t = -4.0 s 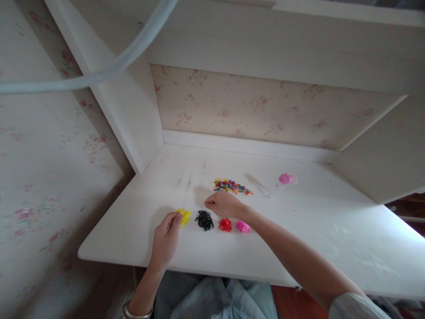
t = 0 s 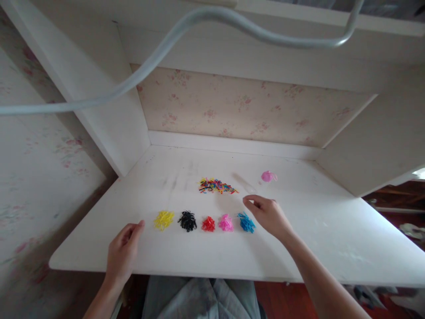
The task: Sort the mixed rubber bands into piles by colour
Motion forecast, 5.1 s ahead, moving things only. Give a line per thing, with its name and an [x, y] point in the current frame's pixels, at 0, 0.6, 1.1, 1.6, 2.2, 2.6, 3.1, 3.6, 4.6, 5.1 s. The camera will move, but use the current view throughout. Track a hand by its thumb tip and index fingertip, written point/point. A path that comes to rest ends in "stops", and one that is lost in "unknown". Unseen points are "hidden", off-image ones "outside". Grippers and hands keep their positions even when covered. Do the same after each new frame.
pink rubber band: hidden hidden [224, 190] [217, 204] [216, 206] [224, 215] hidden hidden hidden hidden
left hand: [142, 224]/[137, 238] [142, 225]/[139, 238] [142, 226]/[139, 239] [142, 227]/[139, 239] [143, 227]/[140, 240] [144, 227]/[141, 239] [147, 227]/[144, 238] [219, 205]/[213, 208] [174, 201]/[174, 203] [159, 220]/[156, 218]
right hand: [246, 200]/[244, 201] [222, 189]/[222, 190] [225, 190]/[223, 190] [229, 193]/[228, 194] [217, 204]/[217, 205] [227, 211]/[224, 216] [230, 203]/[230, 210] [274, 221]/[274, 236] [276, 221]/[273, 231] [275, 222]/[272, 232]

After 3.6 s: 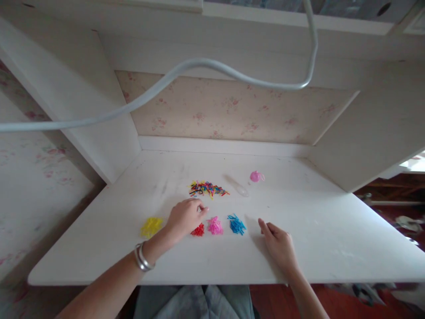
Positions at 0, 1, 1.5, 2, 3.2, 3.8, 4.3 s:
left hand: [206, 209]/[202, 212] [161, 208]/[161, 210] [144, 229]/[143, 226] [152, 241]/[141, 261] stops
right hand: [263, 223]/[264, 238] [265, 222]/[263, 233] [264, 223]/[262, 234] [221, 201]/[222, 203] unknown

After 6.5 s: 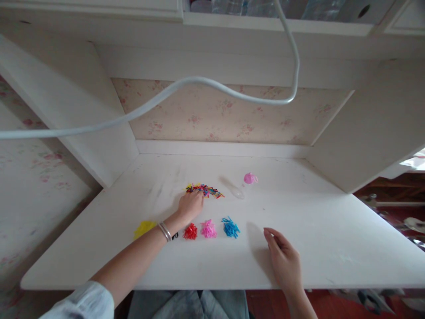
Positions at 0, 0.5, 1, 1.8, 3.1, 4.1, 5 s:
yellow rubber band: hidden hidden hidden hidden [219, 197] [147, 224] hidden
left hand: [203, 197]/[202, 199] [157, 207]/[158, 206] [135, 233]/[138, 229] [135, 240]/[132, 246] [136, 238]/[131, 248] [128, 234]/[125, 247] [138, 237]/[135, 240]
right hand: [267, 234]/[264, 231] [266, 236]/[265, 233] [260, 234]/[259, 232] [226, 202]/[226, 203] [220, 199]/[221, 197] [150, 221]/[151, 222] [244, 222]/[245, 221]

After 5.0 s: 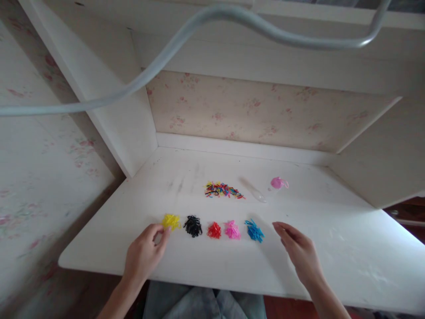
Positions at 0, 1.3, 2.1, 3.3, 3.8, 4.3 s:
yellow rubber band: hidden [205, 186] [173, 207] hidden hidden hidden
left hand: [167, 230]/[162, 233] [204, 188]/[204, 186] [171, 212]/[169, 208] [155, 229]/[154, 226] stops
right hand: [276, 228]/[272, 226] [291, 243]/[286, 239] [289, 245]/[284, 242] [246, 201]/[240, 196] unknown

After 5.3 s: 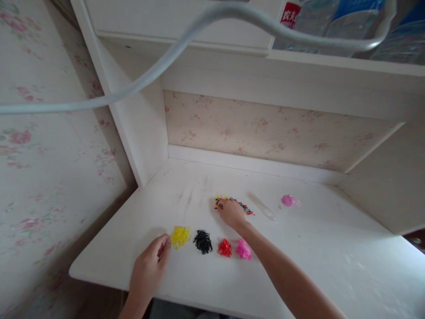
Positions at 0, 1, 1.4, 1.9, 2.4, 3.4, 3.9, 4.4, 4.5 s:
black rubber band: [217, 206] [209, 221] hidden hidden hidden hidden hidden hidden hidden
left hand: [170, 244]/[169, 239] [169, 244]/[169, 239] [167, 241]/[167, 238] [180, 234]/[180, 229] [180, 231]/[180, 231] [180, 229]/[181, 229] [180, 226]/[179, 226] [203, 228]/[202, 228] [211, 229]/[209, 231]
right hand: [222, 207]/[221, 209] [211, 219]/[208, 225] [199, 219]/[200, 231] [302, 265]/[299, 257] [320, 277]/[318, 272] stops

